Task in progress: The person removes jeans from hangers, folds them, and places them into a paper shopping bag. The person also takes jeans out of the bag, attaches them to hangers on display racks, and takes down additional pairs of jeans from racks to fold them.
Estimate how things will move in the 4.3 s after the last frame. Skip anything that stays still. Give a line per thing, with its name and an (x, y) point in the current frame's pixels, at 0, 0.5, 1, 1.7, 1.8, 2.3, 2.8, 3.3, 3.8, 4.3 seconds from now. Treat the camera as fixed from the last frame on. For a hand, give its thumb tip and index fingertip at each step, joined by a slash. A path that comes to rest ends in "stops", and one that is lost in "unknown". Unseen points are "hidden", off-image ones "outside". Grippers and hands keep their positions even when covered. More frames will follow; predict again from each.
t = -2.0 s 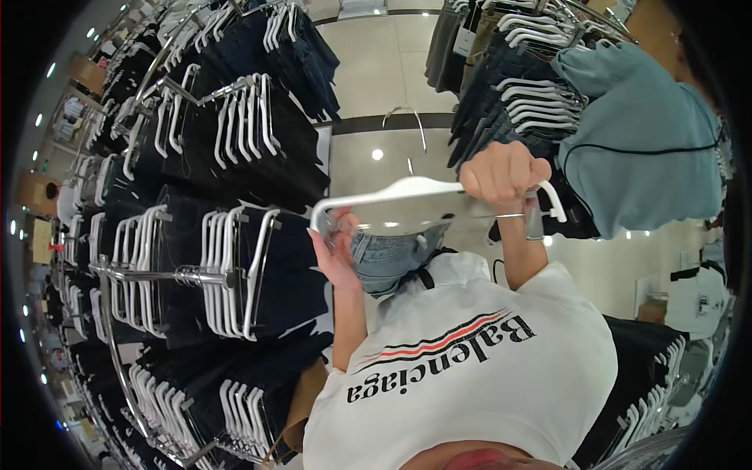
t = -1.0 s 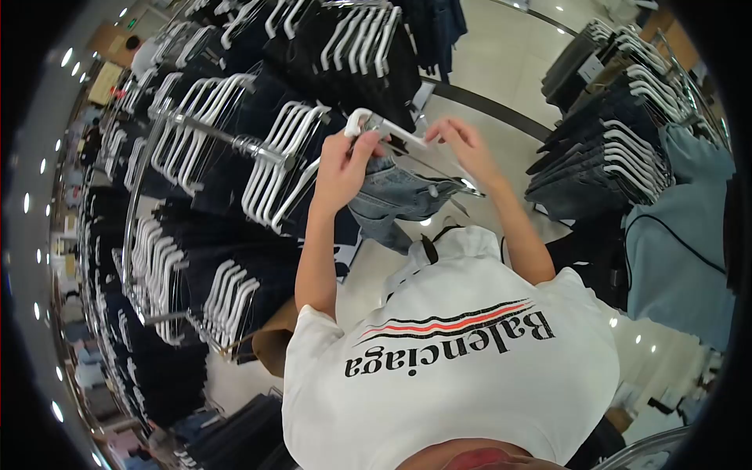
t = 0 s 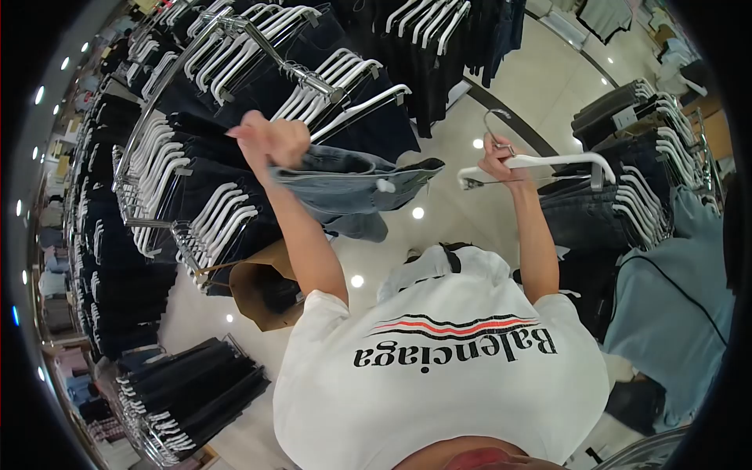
white plastic clip hanger: (523, 162) (498, 193) (494, 228) (460, 207) (462, 205) (443, 221) (396, 287) (478, 258) (385, 196) (380, 200)
light blue jeans: (350, 190) (368, 169) (392, 153) (410, 229) (410, 224) (369, 200) (377, 200) (359, 235) (347, 245) (355, 265)
left hand: (236, 129)/(271, 140) (208, 53)/(256, 50) (238, 66)/(283, 59) (399, 258)/(375, 243) (437, 259)/(407, 232) (388, 219)/(337, 192) (357, 221)/(340, 196) (314, 239)/(310, 220) (292, 221)/(294, 217) (305, 227)/(310, 217)
right hand: (496, 140)/(484, 149) (467, 201)/(435, 193) (442, 270)/(409, 269) (417, 236)/(390, 224) (414, 246)/(390, 226) (370, 199)/(354, 195) (364, 216)/(353, 217) (457, 241)/(424, 228) (397, 187)/(399, 207) (390, 198)/(394, 218)

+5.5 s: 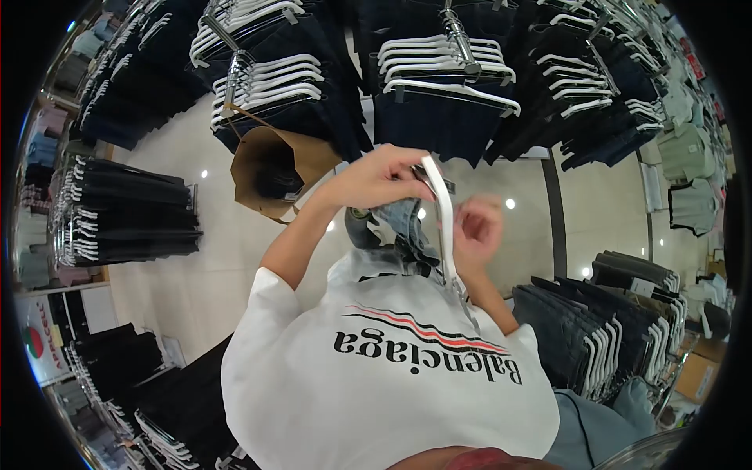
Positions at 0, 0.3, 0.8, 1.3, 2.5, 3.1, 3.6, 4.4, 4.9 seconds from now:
white plastic clip hanger: (447, 229) (447, 226) (490, 235) (519, 235) (477, 235) (482, 229) (490, 228) (495, 244) (480, 252)
light blue jeans: (394, 226) (387, 225) (391, 191) (417, 165) (379, 175) (379, 178) (384, 176) (382, 205) (387, 223)
left hand: (425, 196)/(437, 183) (428, 193)/(432, 179) (396, 139)/(401, 114) (392, 101)/(396, 100) (394, 114)/(388, 107) (392, 131)/(387, 113) (399, 117)/(394, 123) (402, 156)/(393, 164) (422, 184)/(407, 182)
right hand: (440, 220)/(469, 203) (404, 222)/(444, 157) (494, 160)/(465, 156) (501, 137)/(466, 123) (423, 167)/(416, 159) (437, 167)/(438, 163) (458, 164)/(451, 152) (438, 182)/(425, 163) (433, 215)/(427, 183)

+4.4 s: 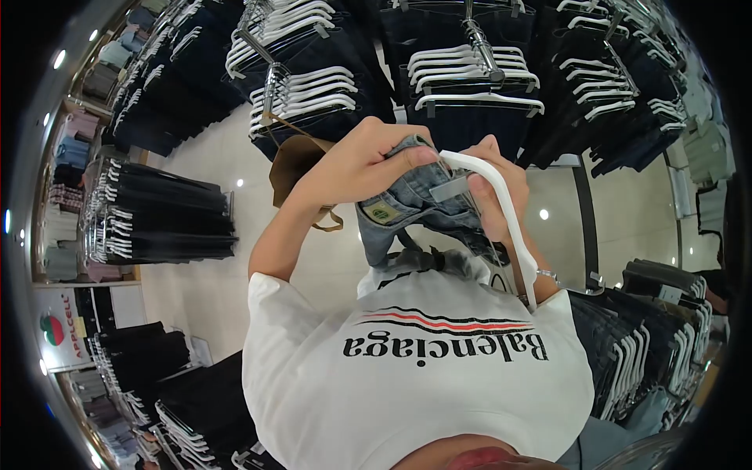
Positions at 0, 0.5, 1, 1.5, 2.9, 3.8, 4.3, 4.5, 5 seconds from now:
white plastic clip hanger: (517, 235) (503, 244) (495, 242) (495, 218) (471, 208) (446, 186) (420, 182) (421, 178) (440, 164)
light blue jeans: (414, 200) (418, 215) (413, 213) (432, 202) (492, 222) (471, 218) (458, 207) (473, 208) (495, 203)
left hand: (431, 155)/(423, 164) (448, 179)/(435, 178) (443, 201)/(440, 168) (455, 184)/(454, 151) (392, 206)/(399, 196) (466, 195)/(470, 186) (441, 201)/(444, 183) (446, 197)/(445, 138) (462, 162)/(464, 143)
right hand: (463, 177)/(452, 162) (460, 208)/(454, 180) (444, 193)/(442, 178) (482, 165)/(444, 170) (537, 205)/(536, 203) (482, 199)/(492, 173) (495, 195)/(492, 180) (492, 189)/(497, 180) (491, 169)/(513, 166)

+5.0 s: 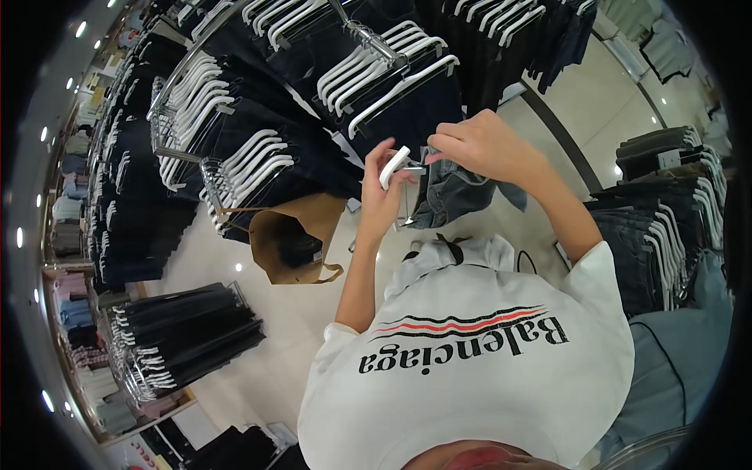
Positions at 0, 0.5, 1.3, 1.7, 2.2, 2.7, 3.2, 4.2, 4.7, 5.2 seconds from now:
white plastic clip hanger: (387, 182) (389, 181) (404, 176) (393, 182) (396, 183) (395, 178) (404, 174) (449, 189) (451, 183) (473, 204)
light blue jeans: (456, 192) (460, 188) (455, 196) (450, 195) (448, 207) (442, 208) (438, 194) (422, 204) (441, 187) (498, 180)
left hand: (406, 169)/(398, 150) (412, 170)/(400, 158) (433, 166)/(426, 147) (424, 171)/(416, 153) (423, 170)/(416, 155) (429, 171)/(419, 159) (421, 183)/(410, 170) (489, 210)/(494, 197) (419, 240)/(416, 225) (411, 229)/(409, 222)
right hand: (433, 164)/(452, 149) (447, 163)/(456, 145) (465, 152)/(453, 148) (467, 163)/(451, 158) (453, 161)/(446, 156) (438, 164)/(440, 153) (448, 144)/(458, 139) (455, 195)/(457, 188) (463, 183)/(464, 180) (469, 212)/(479, 205)

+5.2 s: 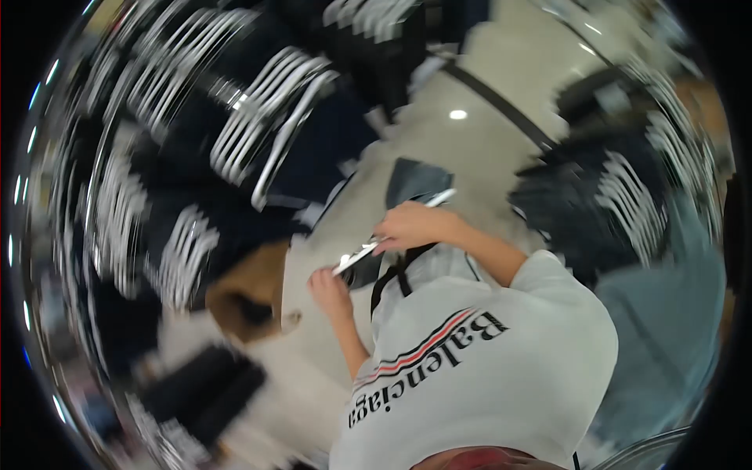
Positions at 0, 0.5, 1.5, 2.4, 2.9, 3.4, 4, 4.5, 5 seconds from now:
white plastic clip hanger: (388, 235) (505, 232) (621, 242) (623, 245) hidden hidden hidden hidden hidden
light blue jeans: (414, 194) (464, 219) (553, 230) (554, 223) (558, 234) stops
black jeans: hidden hidden hidden hidden hidden hidden (262, 312) (268, 300) (218, 325)
left hand: (336, 274)/(332, 268) (447, 243)/(442, 238) (410, 214)/(404, 216) (398, 236)/(393, 235) (296, 284)/(295, 287) (265, 297)/(254, 283) (258, 305)/(258, 293) (255, 282)/(251, 270) (204, 335)/(203, 324)
right hand: (379, 253)/(391, 238) (501, 233)/(506, 229) (642, 256)/(645, 250) (631, 243)/(634, 248) (454, 175)/(453, 165) (306, 199)/(302, 202) (342, 188)/(338, 191) (357, 209)/(356, 211) (304, 268)/(304, 265)

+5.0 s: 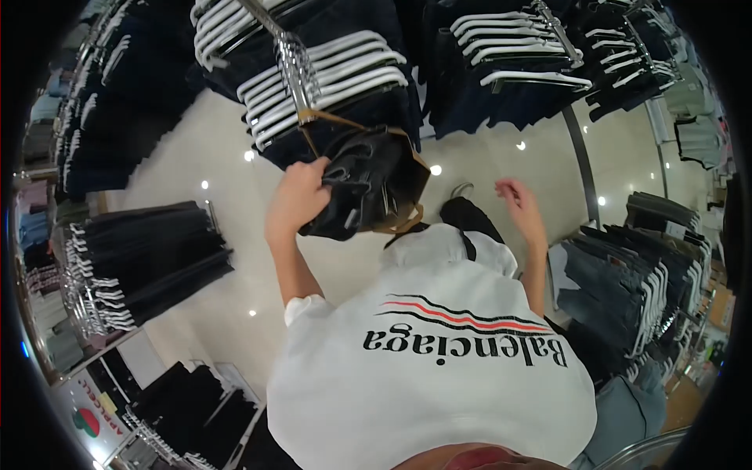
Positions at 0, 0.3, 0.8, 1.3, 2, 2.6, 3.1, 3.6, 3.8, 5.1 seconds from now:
black jeans: (362, 186) (360, 227) (485, 252) (615, 207) (664, 163) (669, 145) (667, 141) (662, 131) (656, 128) (646, 119)
left hand: (324, 187)/(329, 172) (325, 246)/(325, 226) (441, 285)/(451, 266) (600, 208)/(600, 199) (634, 147)/(645, 133) (630, 127)/(632, 122) (645, 126)/(647, 122) (645, 119)/(644, 112) (641, 118)/(640, 115) (637, 126)/(641, 113)
right hand: (506, 191)/(502, 187) (415, 229)/(410, 207) (489, 275)/(500, 259) (615, 209)/(622, 198) (684, 171)/(689, 159) (696, 148)/(697, 141) (685, 140)/(685, 137) (675, 127)/(673, 124) (667, 117)/(665, 114) (659, 101)/(656, 97)

